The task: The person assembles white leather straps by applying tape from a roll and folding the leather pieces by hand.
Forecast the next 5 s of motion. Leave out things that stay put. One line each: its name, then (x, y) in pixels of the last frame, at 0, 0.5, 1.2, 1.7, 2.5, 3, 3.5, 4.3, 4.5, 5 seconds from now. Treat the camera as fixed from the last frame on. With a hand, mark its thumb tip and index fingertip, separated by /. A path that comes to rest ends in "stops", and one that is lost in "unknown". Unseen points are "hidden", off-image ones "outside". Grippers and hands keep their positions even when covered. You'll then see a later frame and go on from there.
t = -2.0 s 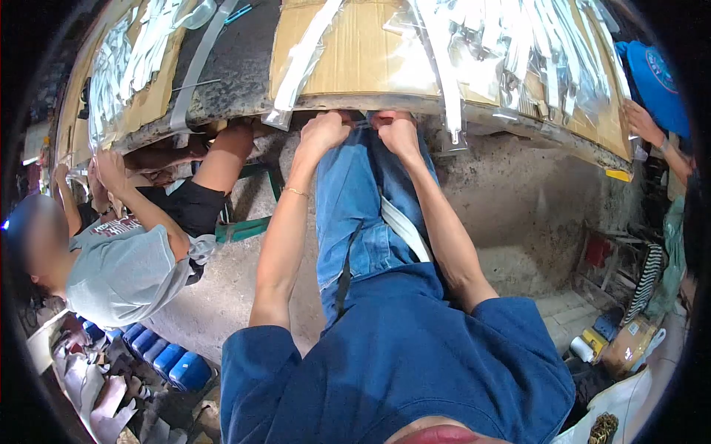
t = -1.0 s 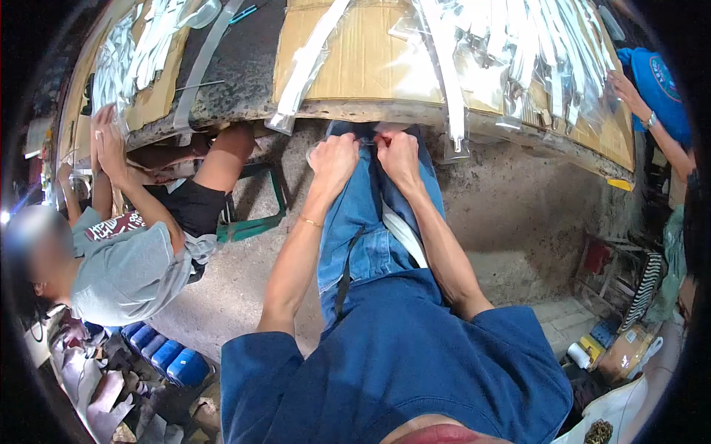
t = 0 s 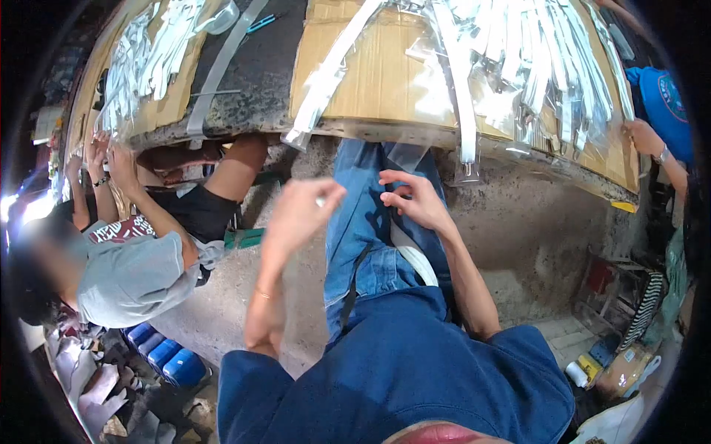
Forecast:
roll of white tape: (321, 201) (279, 61) (257, 52) (276, 53) stops
white Y-shaped strap in plastic sleeves: (458, 72) (458, 72) (458, 72) (458, 72) (466, 100) (461, 93) (479, 104) (471, 90) (478, 100) (478, 100)
left hand: (343, 192)/(338, 193) (302, 55)/(298, 59) (302, 43)/(298, 35) (280, 43)/(263, 24) (473, 222)/(468, 173) (448, 196)/(434, 167) (467, 212)/(479, 186) (472, 119)/(463, 120) (460, 109)/(449, 101) (453, 194)/(435, 157)
right hand: (384, 194)/(383, 179) (405, 202)/(402, 186) (404, 205)/(399, 189) (423, 220)/(418, 205) (509, 193)/(527, 168) (501, 196)/(525, 180) (517, 190)/(534, 165) (485, 106)/(497, 69) (479, 96)/(491, 64) (534, 163)/(557, 148)

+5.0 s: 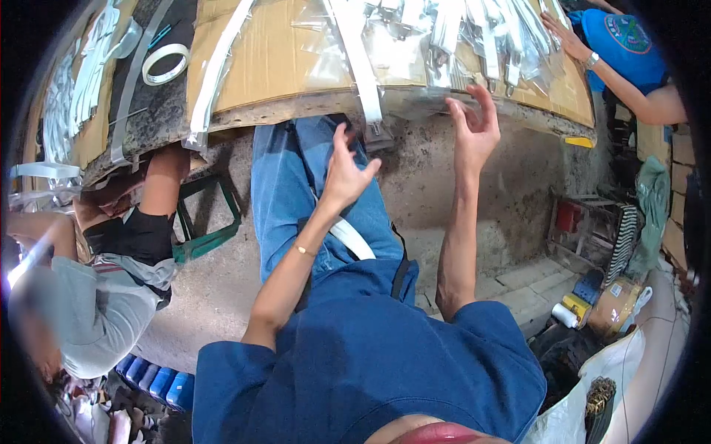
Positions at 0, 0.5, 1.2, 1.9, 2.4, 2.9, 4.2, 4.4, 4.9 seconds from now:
white Y-shaped strap in plastic sleeves: (355, 53) (355, 49) (348, 39) (347, 44) (344, 37) (338, 22) (339, 8) (341, 7) (339, 2)
left hand: (371, 157)/(342, 123) (376, 152)/(382, 119) (341, 75)/(344, 62) (336, 87)/(351, 69) (337, 87)/(350, 71) (334, 88)/(350, 69) (351, 86)/(351, 59) (354, 86)/(355, 63) (367, 86)/(362, 68)
right hand: (454, 105)/(479, 84) (428, 129)/(450, 92) (361, 57)/(369, 24) (361, 49)/(373, 23) (357, 42)/(352, 37) (355, 50)/(350, 48) (361, 42)/outside stops

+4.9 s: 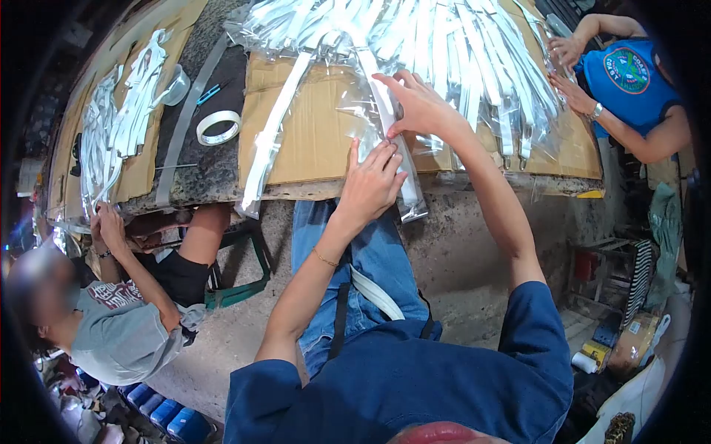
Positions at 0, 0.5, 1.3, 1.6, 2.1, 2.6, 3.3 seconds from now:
white Y-shaped strap in plastic sleeves: (379, 94) (355, 45) outside outside hidden hidden hidden
left hand: (402, 174)/(398, 156) (406, 173)/(397, 158) (222, 50)/(209, 25) outside outside/(161, 21) unknown
right hand: (396, 130)/(378, 76) (385, 109)/(363, 64) outside unknown

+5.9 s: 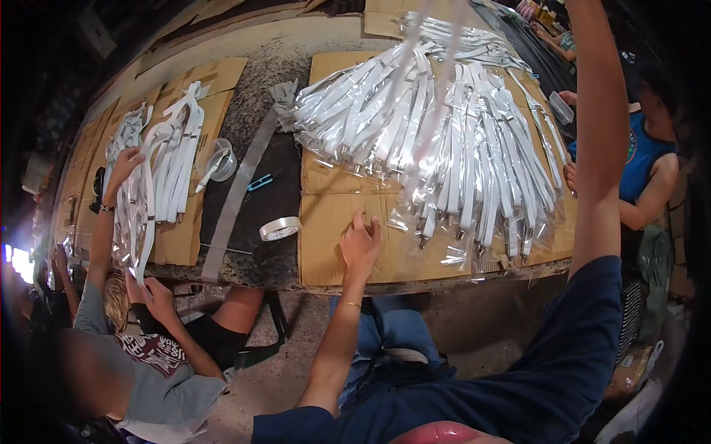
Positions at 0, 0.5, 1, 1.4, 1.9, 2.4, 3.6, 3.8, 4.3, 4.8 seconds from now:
white Y-shaped strap in plastic sleeves: hidden hidden (398, 42) (394, 65) (403, 74) (398, 70) (396, 69) (395, 70) (397, 80) (397, 80)

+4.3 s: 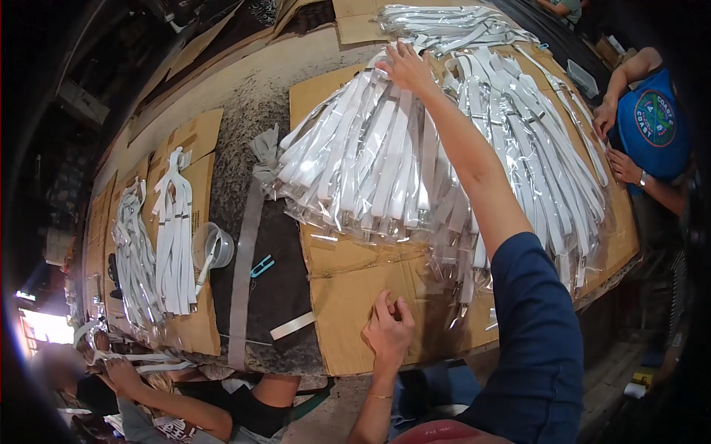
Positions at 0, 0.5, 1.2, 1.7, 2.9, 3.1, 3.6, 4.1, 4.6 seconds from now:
white Y-shaped strap in plastic sleeves: hidden hidden (501, 131) (508, 108) hidden hidden outside outside hidden
right hand: (377, 60)/(388, 41) (466, 75)/(471, 70) (493, 92)/(503, 79) (502, 70)/(515, 61) unknown

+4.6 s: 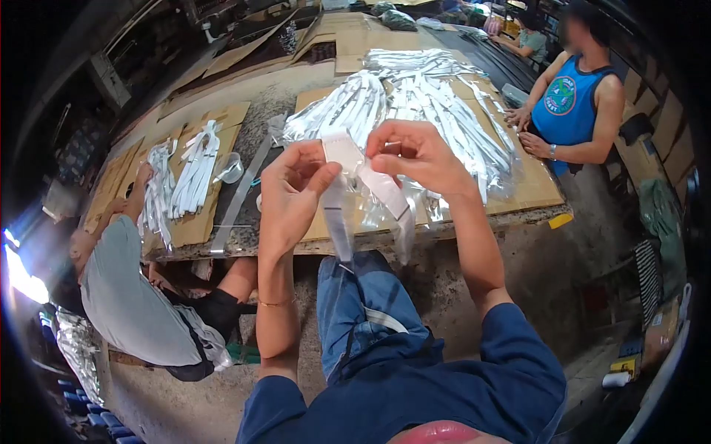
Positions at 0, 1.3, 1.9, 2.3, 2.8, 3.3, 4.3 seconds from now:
white Y-shaped strap in plastic sleeves: (352, 164) (295, 244) (272, 237) (303, 204) (322, 184) (314, 186) (308, 182)
left hand: (337, 165)/(333, 151) (276, 243)/(269, 231) (257, 231)/(252, 222) (289, 200)/(285, 193) (306, 186)/(292, 184) (301, 188)/(290, 181) (294, 190)/(287, 179)
right hand: (372, 162)/(364, 155) (333, 249)/(328, 230) (281, 255)/(277, 234) (311, 224)/(310, 214) (336, 200)/(337, 185) (336, 188)/(336, 179) (314, 181)/(312, 170)

